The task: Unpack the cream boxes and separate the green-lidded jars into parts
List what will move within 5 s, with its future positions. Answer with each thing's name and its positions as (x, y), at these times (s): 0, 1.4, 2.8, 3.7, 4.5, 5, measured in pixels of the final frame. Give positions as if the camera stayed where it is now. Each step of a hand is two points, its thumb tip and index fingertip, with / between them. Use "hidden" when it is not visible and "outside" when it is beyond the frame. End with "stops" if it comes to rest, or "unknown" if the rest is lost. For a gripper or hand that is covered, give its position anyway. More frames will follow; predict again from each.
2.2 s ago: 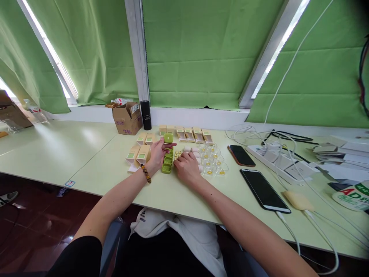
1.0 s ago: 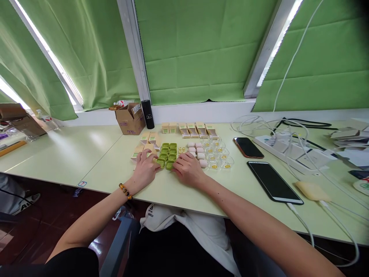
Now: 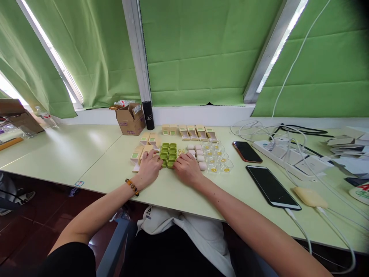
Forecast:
cream box with green label: (174, 130) (174, 130) (183, 136) (181, 144) (182, 149) (183, 149)
left hand: (160, 165)/(161, 168) (168, 135)/(169, 126) (180, 131)/(176, 129) (183, 151)/(177, 140) (179, 154)/(182, 148) (180, 154)/(184, 147)
right hand: (175, 164)/(176, 168) (166, 182)/(173, 184) (185, 153)/(195, 140) (187, 154)/(193, 141) (189, 155)/(190, 143) (189, 154)/(187, 139)

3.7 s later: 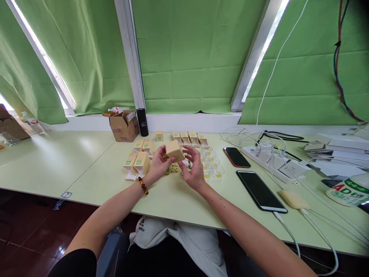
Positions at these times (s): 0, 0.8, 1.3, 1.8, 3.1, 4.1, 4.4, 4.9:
cream box with green label: (175, 151) (175, 155) (176, 155) (179, 155) (179, 155) (175, 147) (168, 146) (169, 145)
green jar lid with loop: hidden hidden hidden hidden hidden (192, 157) (178, 179) (176, 184)
clear jar cup with yellow sticker: hidden hidden hidden hidden hidden (187, 161) (177, 186) (176, 191)
left hand: (176, 157)/(171, 147) (173, 161)/(175, 155) (173, 161)/(177, 154) (175, 162)/(178, 154) (175, 163)/(183, 152) (169, 156)/(170, 142) (169, 151)/(161, 138) (165, 147)/(168, 144)
right hand: (180, 161)/(186, 147) (183, 162)/(183, 149) (182, 161)/(180, 146) (191, 157)/(191, 145) (183, 158)/(182, 159) (196, 152)/(198, 154) (177, 174)/(180, 176) (177, 181)/(177, 181)

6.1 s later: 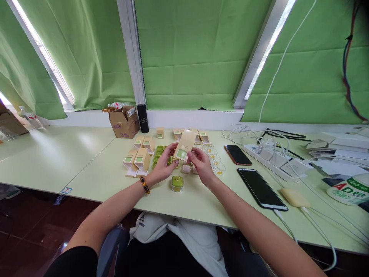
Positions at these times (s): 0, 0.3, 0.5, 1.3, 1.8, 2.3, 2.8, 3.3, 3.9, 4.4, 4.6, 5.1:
cream box with green label: (185, 146) (184, 146) (184, 146) (183, 147) (181, 148) (184, 145) (185, 146) (183, 146) (184, 146) (185, 150) (186, 150) (177, 142)
left hand: (180, 161)/(178, 144) (180, 160)/(178, 145) (180, 160)/(178, 144) (178, 160)/(177, 145) (178, 161)/(177, 146) (178, 163)/(178, 144) (179, 162)/(179, 143) (180, 159)/(179, 145) (181, 160)/(177, 143) (175, 153)/(175, 146) (178, 154)/(177, 152) (170, 150)/(168, 148)

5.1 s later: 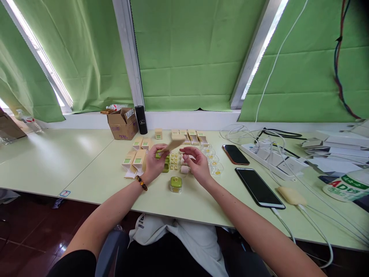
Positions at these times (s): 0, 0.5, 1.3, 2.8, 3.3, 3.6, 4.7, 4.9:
cream box with green label: (175, 143) (183, 158) (167, 133) (169, 137) stops
green jar lid with loop: (176, 182) (176, 182) (176, 182) (177, 166) (180, 152) (179, 153) (185, 150) (182, 151)
clear jar cup with yellow sticker: (176, 189) (176, 189) (176, 189) (178, 172) (184, 156) stops
left hand: (168, 151)/(166, 150) (170, 158)/(169, 154) (169, 132)/(165, 134) (182, 174)/(181, 164) (180, 152)/(181, 152) (177, 153)/(177, 158) (173, 152)/(174, 150) (176, 154)/(176, 150)

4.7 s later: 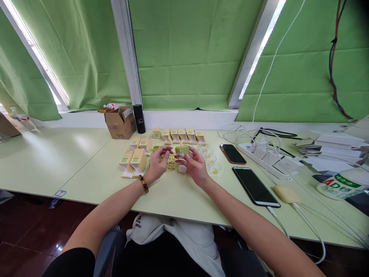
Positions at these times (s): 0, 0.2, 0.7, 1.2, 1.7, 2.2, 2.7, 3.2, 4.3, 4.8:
green jar lid with loop: (182, 149) (180, 151) (173, 153) (175, 154) (175, 153) (177, 156) (166, 146) (160, 146) stops
clear jar cup with yellow sticker: (181, 154) (182, 155) (179, 153) (179, 155) (177, 158) (180, 158) (180, 153) (186, 148) (214, 176) (214, 178)
left hand: (170, 151)/(172, 149) (174, 153)/(174, 149) (179, 160)/(172, 148) (177, 159)/(174, 147) (179, 157)/(175, 148) (175, 154)/(177, 154) (164, 144)/(163, 146) (160, 143)/(159, 146) stops
right hand: (186, 154)/(185, 147) (179, 157)/(184, 148) (183, 160)/(187, 147) (178, 162)/(181, 151) (175, 163)/(180, 150) (176, 162)/(178, 152) (180, 158)/(182, 148) (188, 152)/(192, 144) (226, 180)/(221, 184) (219, 181)/(214, 174)

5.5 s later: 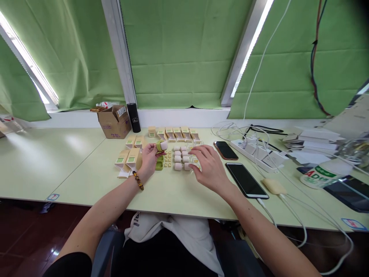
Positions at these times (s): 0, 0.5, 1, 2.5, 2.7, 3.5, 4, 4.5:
green jar lid with loop: (159, 147) (163, 150) (169, 151) (173, 149) (174, 149) (175, 152) stops
pale pink rounded jar insert: (164, 145) (169, 151) (173, 150) (169, 150) (170, 151) (171, 154) (170, 154) (169, 152)
left hand: (159, 143)/(157, 146) (166, 148)/(163, 151) (174, 154)/(170, 157) (168, 153)/(171, 146) (170, 154)/(173, 148) (172, 158)/(175, 152) (170, 157)/(172, 152) (168, 156)/(170, 149)
right hand: (191, 164)/(187, 155) (167, 156)/(169, 145) (170, 156)/(175, 147) (175, 150)/(173, 144) (173, 152)/(173, 143) (174, 155)/(170, 149) (174, 153)/(169, 149) (173, 157)/(171, 147)

